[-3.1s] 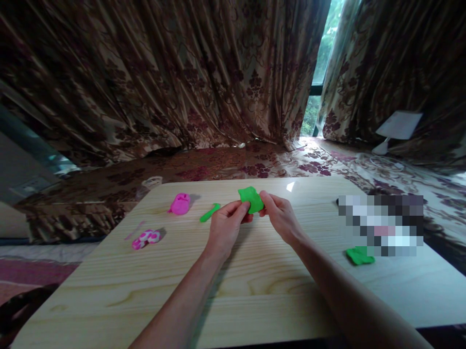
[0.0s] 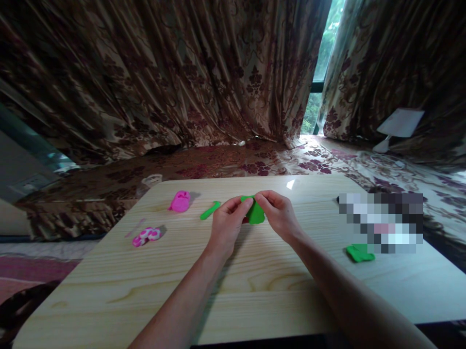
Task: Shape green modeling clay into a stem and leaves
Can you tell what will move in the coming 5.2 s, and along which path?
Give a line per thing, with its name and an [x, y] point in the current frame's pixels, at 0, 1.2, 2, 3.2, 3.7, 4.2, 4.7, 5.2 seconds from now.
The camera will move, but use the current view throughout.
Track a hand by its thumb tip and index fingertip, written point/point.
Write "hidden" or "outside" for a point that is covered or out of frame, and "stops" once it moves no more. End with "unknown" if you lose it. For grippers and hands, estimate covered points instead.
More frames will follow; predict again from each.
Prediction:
flattened green clay piece: [254, 210] [253, 204] [248, 197] [242, 194] [244, 195] [246, 195] [254, 198] [250, 203]
left hand: [251, 202]/[251, 199] [247, 200]/[247, 200] [243, 199]/[244, 198] [243, 199]/[244, 199] [245, 201]/[245, 199] [246, 202]/[247, 200] [248, 201]/[248, 200] [243, 197]/[244, 196]
right hand: [257, 197]/[255, 201] [258, 195]/[257, 205] [262, 191]/[258, 205] [259, 192]/[255, 207] [255, 198]/[253, 208] [262, 190]/[255, 203] [258, 195]/[256, 208] [254, 200]/[255, 214]

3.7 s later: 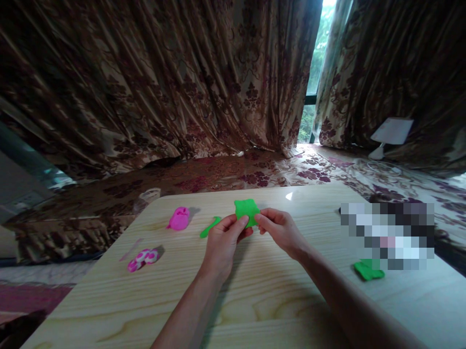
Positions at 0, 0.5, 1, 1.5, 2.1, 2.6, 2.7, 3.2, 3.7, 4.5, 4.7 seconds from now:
flattened green clay piece: [247, 212] [248, 212] [257, 214] [253, 220] [253, 224] [254, 228] [258, 223] [265, 224] [267, 223] [259, 227] [258, 228]
left hand: [248, 218]/[248, 215] [249, 219]/[249, 216] [251, 219]/[251, 216] [245, 215]/[246, 213] [246, 215]/[247, 214] [248, 215]/[252, 215] [255, 220]/[258, 218] [269, 236]/[269, 248] [272, 241]/[271, 253] [264, 233]/[267, 233] [264, 230]/[265, 229]
right hand: [257, 215]/[256, 225] [265, 206]/[258, 220] [261, 212]/[259, 225] [257, 218]/[258, 231] [259, 215]/[257, 224] [260, 213]/[256, 218] [262, 211]/[259, 214] [265, 210]/[260, 220] [266, 208]/[263, 216] [266, 208]/[258, 213] [264, 212]/[260, 218]

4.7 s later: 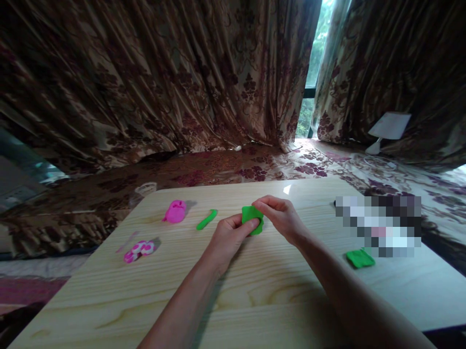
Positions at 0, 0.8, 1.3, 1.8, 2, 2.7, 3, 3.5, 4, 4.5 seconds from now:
flattened green clay piece: [253, 219] [248, 220] [246, 217] [249, 218] [249, 218] [246, 218] [246, 218] [245, 217] [249, 209] [248, 214]
left hand: [258, 221]/[260, 220] [253, 216]/[255, 214] [247, 212]/[247, 209] [250, 214]/[250, 211] [249, 213]/[248, 210] [251, 215]/[249, 212] [250, 216]/[248, 212] [251, 215]/[249, 212] [242, 209]/[243, 207] [239, 206]/[243, 215]

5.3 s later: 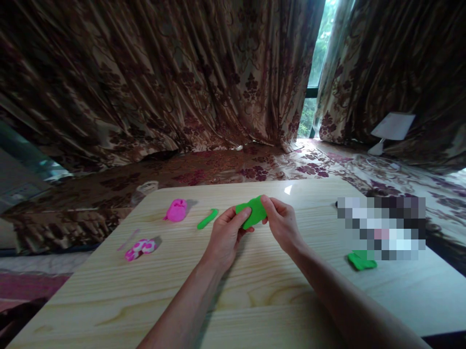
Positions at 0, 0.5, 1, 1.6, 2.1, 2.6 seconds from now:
left hand: [250, 211]/[250, 210] [253, 216]/[254, 210] [254, 217]/[255, 212] [257, 217]/[257, 212] [258, 218]/[257, 212] [253, 216]/[255, 211]
right hand: [264, 197]/[260, 212] [258, 203]/[254, 208] [258, 204]/[256, 208] [260, 201]/[255, 206] [257, 204]/[253, 205] [263, 198]/[254, 205]

